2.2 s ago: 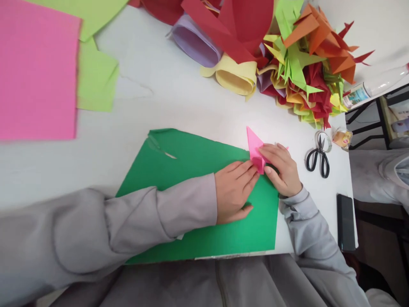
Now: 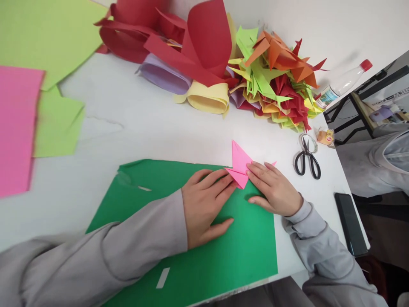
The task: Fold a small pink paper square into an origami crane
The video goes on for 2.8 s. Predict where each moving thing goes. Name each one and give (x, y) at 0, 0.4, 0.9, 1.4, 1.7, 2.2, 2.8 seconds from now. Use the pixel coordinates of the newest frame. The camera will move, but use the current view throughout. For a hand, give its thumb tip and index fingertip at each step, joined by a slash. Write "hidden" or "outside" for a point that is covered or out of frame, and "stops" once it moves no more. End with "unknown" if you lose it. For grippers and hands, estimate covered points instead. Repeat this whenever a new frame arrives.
left hand: (232, 214)/(238, 187) (224, 211)/(235, 188) (224, 211)/(233, 191) (224, 201)/(226, 196) (225, 203)/(232, 190) (228, 208)/(235, 187) (224, 198)/(229, 193)
right hand: (248, 202)/(245, 174) (246, 205)/(244, 175) (244, 211)/(240, 177) (245, 209)/(240, 177) (246, 207)/(242, 174) (246, 205)/(241, 174) (247, 209)/(238, 180)

